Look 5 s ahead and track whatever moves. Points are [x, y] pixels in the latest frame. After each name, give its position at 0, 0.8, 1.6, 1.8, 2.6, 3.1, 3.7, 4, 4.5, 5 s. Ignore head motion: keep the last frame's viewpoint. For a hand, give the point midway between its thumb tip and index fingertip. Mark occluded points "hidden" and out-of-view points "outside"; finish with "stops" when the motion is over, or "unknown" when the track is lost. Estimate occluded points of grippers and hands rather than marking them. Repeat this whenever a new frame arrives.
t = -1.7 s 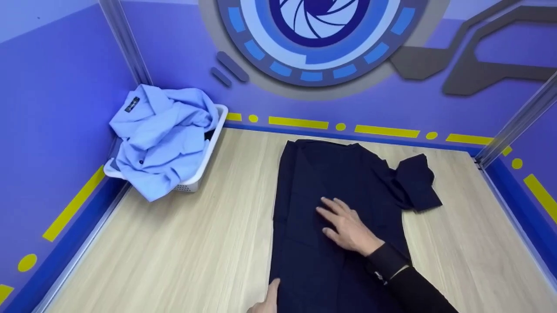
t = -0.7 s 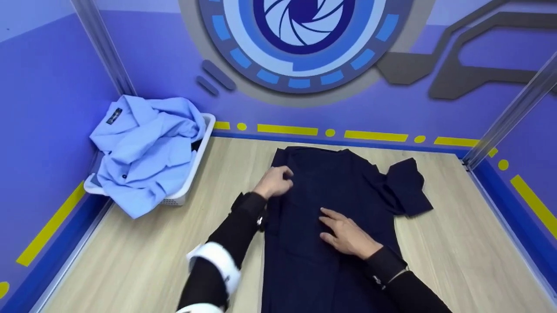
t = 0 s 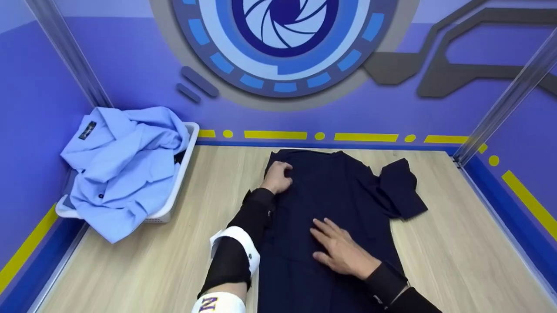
dark navy button shirt: [326, 235] [328, 245] [327, 251] [322, 253] [308, 249] [307, 249] [311, 260] [311, 262] [310, 261] [307, 255]
left hand: [294, 176] [278, 227] outside outside outside outside [288, 270] [290, 262] [290, 289] outside
right hand: [316, 242] [309, 289] [350, 263] [345, 267] [408, 217] [399, 222] [344, 224] [299, 291] outside [371, 239]

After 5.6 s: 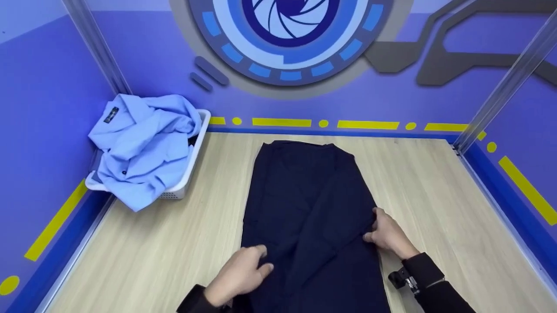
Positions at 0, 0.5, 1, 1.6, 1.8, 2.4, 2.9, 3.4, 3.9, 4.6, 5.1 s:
dark navy button shirt: [308, 226] [309, 225] [304, 226] [290, 226] [290, 226] [288, 226] [293, 222] stops
left hand: [273, 267] [253, 254] [243, 219] [202, 179] [201, 181] [204, 159] [247, 245] [280, 207] [320, 160] [339, 152] [342, 174]
right hand: [373, 224] [377, 221] [366, 245] [321, 249] [323, 278] [332, 270] [339, 204] [335, 220] [334, 271] unknown

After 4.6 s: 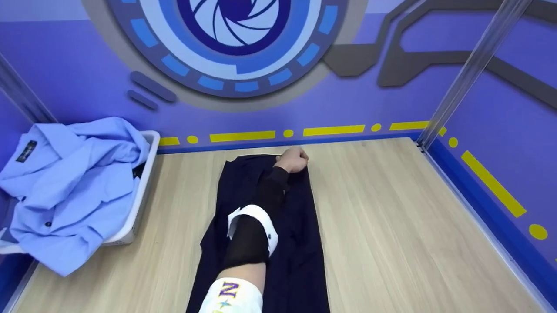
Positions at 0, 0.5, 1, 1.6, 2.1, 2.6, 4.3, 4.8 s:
dark navy button shirt: [270, 243] [267, 244] [268, 251] [268, 255] [270, 257] [267, 263] [270, 261] [271, 259]
left hand: [308, 164] [313, 188] [289, 226] [266, 212] [208, 267] [207, 277] unknown

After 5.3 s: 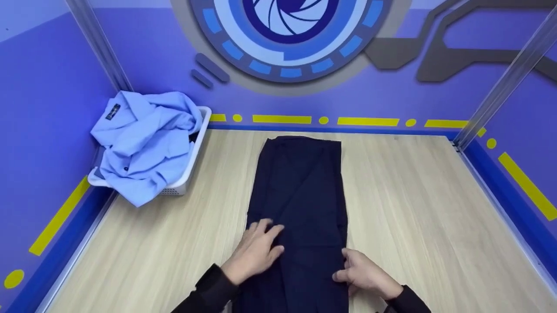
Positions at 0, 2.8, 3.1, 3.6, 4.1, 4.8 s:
right hand: [337, 271] [347, 270] [334, 257] [332, 230] [326, 169] [316, 151]

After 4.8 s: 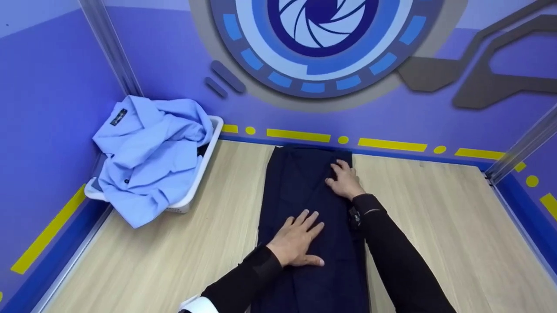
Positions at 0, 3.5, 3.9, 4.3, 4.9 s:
dark navy button shirt: [312, 235] [313, 257] stops
left hand: [327, 245] outside [285, 312] outside outside
right hand: [334, 173] outside outside outside outside

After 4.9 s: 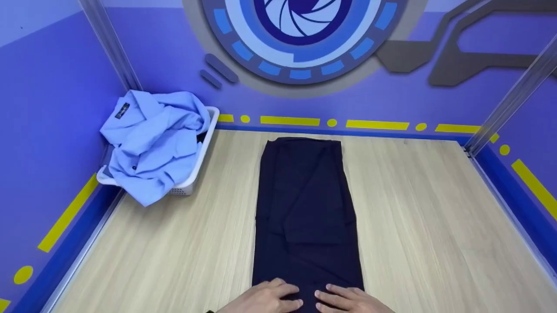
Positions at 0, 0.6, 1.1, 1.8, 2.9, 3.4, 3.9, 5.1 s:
dark navy button shirt: [306, 223] [307, 223] [308, 238] [309, 231] [308, 226] [307, 226] [306, 227] [302, 242]
left hand: outside [298, 307] outside [283, 226] [281, 223] [303, 254] [286, 273] [265, 283]
right hand: outside outside outside [351, 230] [351, 227] [329, 252] [336, 263] [350, 298]

